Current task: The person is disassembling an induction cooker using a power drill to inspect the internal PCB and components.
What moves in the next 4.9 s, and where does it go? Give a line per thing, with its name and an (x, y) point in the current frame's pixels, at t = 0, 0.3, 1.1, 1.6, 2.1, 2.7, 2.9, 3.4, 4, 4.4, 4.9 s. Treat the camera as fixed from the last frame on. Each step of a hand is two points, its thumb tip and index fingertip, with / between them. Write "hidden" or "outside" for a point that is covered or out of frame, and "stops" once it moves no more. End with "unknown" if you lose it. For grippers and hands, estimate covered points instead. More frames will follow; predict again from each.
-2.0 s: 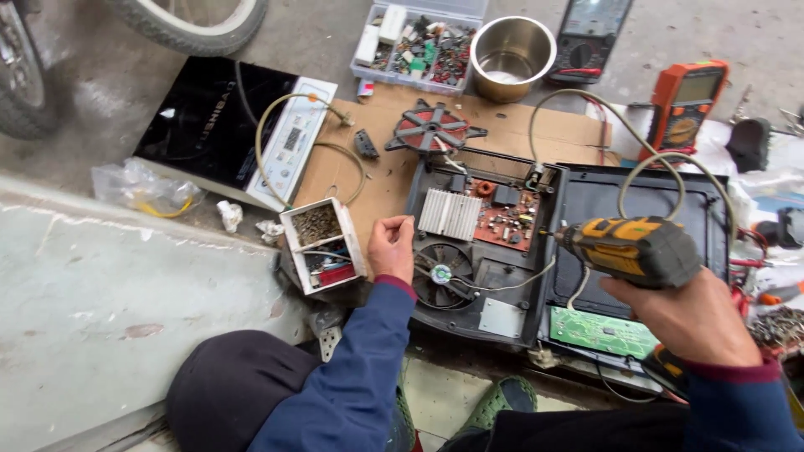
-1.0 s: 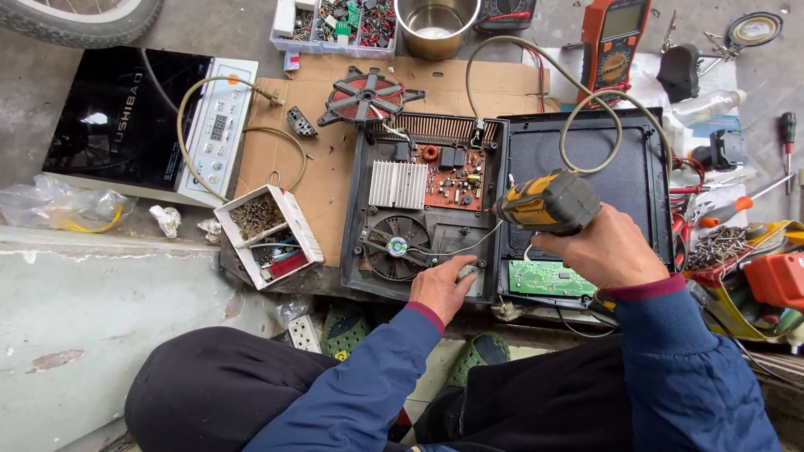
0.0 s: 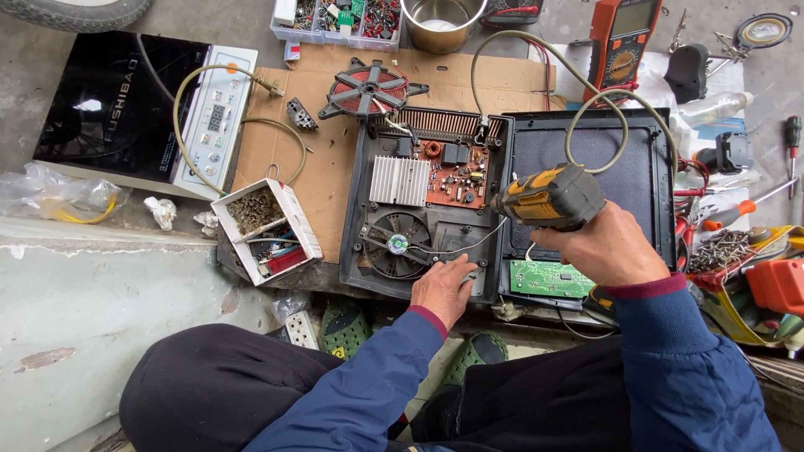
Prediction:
yellow and black cordless drill: (553, 202) (548, 200) (524, 190) (527, 191) (565, 180) (567, 181) (566, 181) (581, 168) (552, 149) (548, 147) (545, 146)
left hand: (465, 284)/(471, 268) (465, 285)/(472, 270) (475, 214)/(473, 201) (475, 208)/(471, 205) (474, 207)/(468, 209) (475, 207)/(472, 206) (474, 203)/(468, 205) (468, 270)/(461, 272) (405, 212)/(373, 185) (410, 222)/(375, 193) (411, 224)/(376, 194)
right hand: (542, 241)/(547, 217) (540, 240)/(546, 210) (520, 222)/(531, 182) (518, 226)/(535, 183) (547, 221)/(557, 192) (550, 221)/(561, 193) (551, 220)/(562, 189) (546, 204)/(566, 185) (525, 183)/(539, 165) (521, 180)/(535, 161) (519, 179)/(534, 162)

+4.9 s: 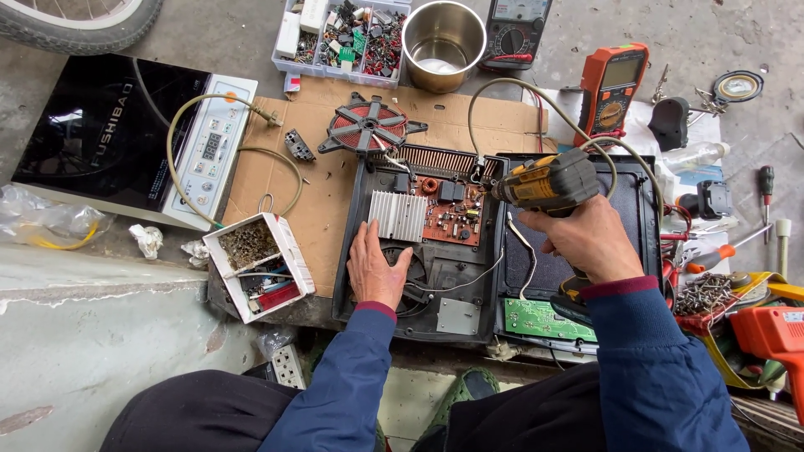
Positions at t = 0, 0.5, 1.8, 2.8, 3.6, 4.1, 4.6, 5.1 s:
yellow and black cordless drill: (550, 186) (534, 153) (573, 195) (601, 269) (582, 217) (542, 200) (531, 194) (605, 185)
left hand: (409, 252)/(374, 222) (413, 255)/(374, 223) (406, 254)/(384, 226) (461, 283)/(467, 276) (398, 241)/(379, 215) (434, 228)/(379, 187) (430, 222)/(382, 177) (433, 220)/(383, 182)
right hand: (524, 217)/(538, 200) (523, 199)/(531, 180) (552, 241)/(555, 210) (577, 320)/(581, 268) (535, 249)/(556, 234) (509, 230)/(518, 206) (495, 220)/(505, 190) (556, 203)/(576, 174)

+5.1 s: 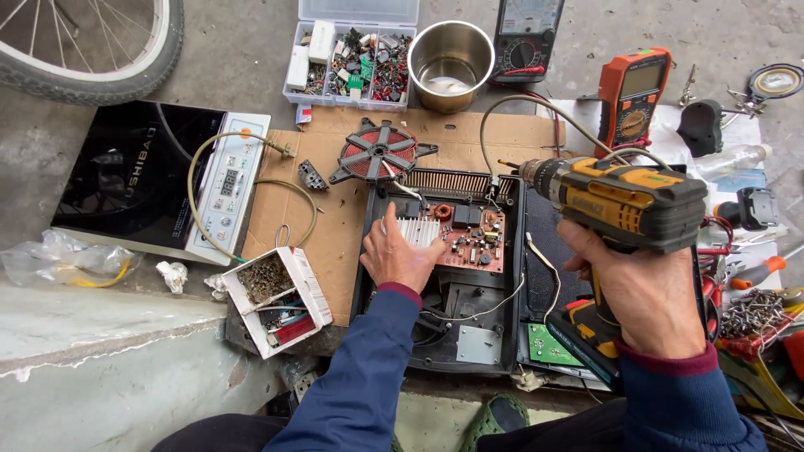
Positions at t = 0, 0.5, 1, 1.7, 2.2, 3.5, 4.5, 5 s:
yellow and black cordless drill: (622, 211) (636, 213) (620, 214) (568, 223) (480, 212) (420, 183) (429, 186) (436, 187)
left hand: (443, 242)/(390, 205) (439, 243)/(392, 208) (437, 243)/(393, 209) (420, 228)/(412, 210) (432, 238)/(422, 217) (433, 241)/(418, 216) (441, 243)/(431, 219) (439, 244)/(430, 218)
right hand: (569, 232)/(589, 198) (581, 235)/(594, 212) (568, 238)/(583, 208) (530, 252)/(536, 228) (443, 242)/(466, 238) (428, 220)/(443, 198) (431, 224)/(441, 193) (439, 228)/(446, 197)

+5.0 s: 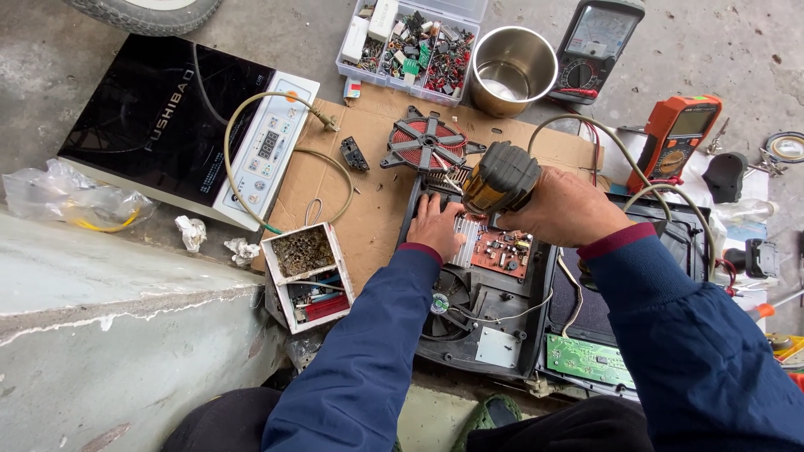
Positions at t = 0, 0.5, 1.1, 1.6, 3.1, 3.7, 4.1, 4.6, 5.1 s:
yellow and black cordless drill: (502, 182) (521, 193) (532, 194) (531, 191) (498, 154) (502, 157) (549, 189) (621, 221) (610, 221)
left hand: (465, 238)/(459, 212) (463, 226)/(459, 211) (458, 217)/(452, 216) (456, 219)/(452, 217) (458, 217)/(451, 198) (458, 211)/(455, 200) (458, 208)/(455, 198) (453, 196)/(447, 195) (452, 199)/(448, 200)
right hand: (500, 221)/(507, 193) (500, 225)/(517, 209) (503, 219)/(522, 206) (506, 219)/(521, 201) (503, 188)/(500, 167) (502, 194)/(506, 171) (527, 225)/(537, 196) (584, 249)/(587, 218) (580, 251)/(584, 225)

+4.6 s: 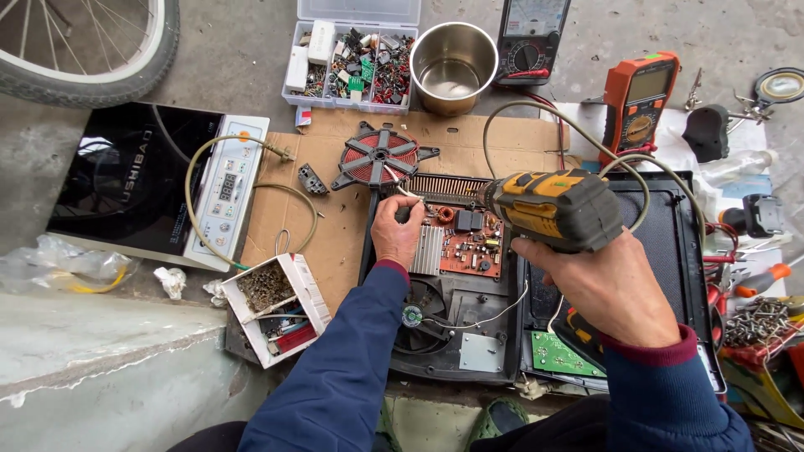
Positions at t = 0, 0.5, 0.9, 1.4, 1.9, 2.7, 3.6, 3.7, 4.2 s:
right hand: (523, 252)/(528, 216) (522, 254)/(529, 223) (530, 253)/(538, 216) (528, 255)/(534, 218) (530, 259)/(539, 222) (532, 260)/(543, 221) (533, 261)/(546, 224) stops

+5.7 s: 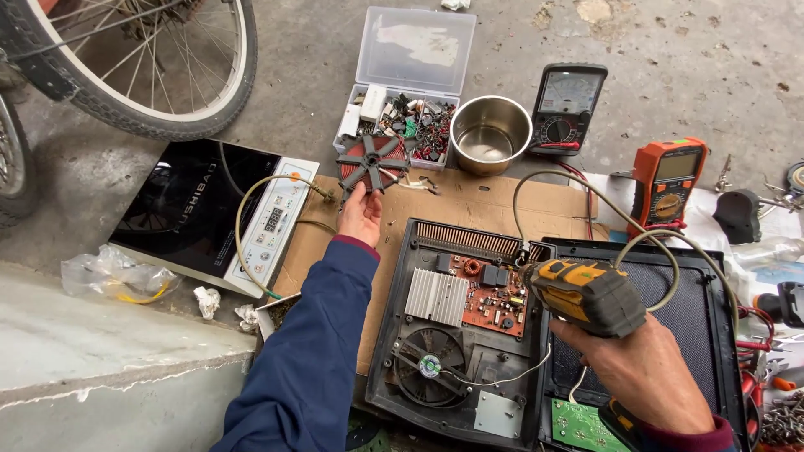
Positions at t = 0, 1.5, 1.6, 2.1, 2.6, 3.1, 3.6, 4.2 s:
yellow and black cordless drill: (587, 299) (567, 296) (568, 299) (570, 303) (569, 306) (568, 304) (568, 307) (570, 298)
left hand: (360, 186)/(365, 186) (446, 265)/(448, 265) (446, 269)/(451, 267) (445, 263)/(448, 264) (450, 264)/(447, 259) (441, 263)/(444, 264) (414, 209)/(415, 212) (398, 219)/(403, 221)
right hand: (563, 332)/(573, 304) (545, 334)/(555, 292) (546, 337)/(558, 295) (549, 340)/(561, 295) (548, 344)/(561, 308) (549, 340)/(562, 305) (549, 343)/(562, 305) (550, 335)/(562, 299)

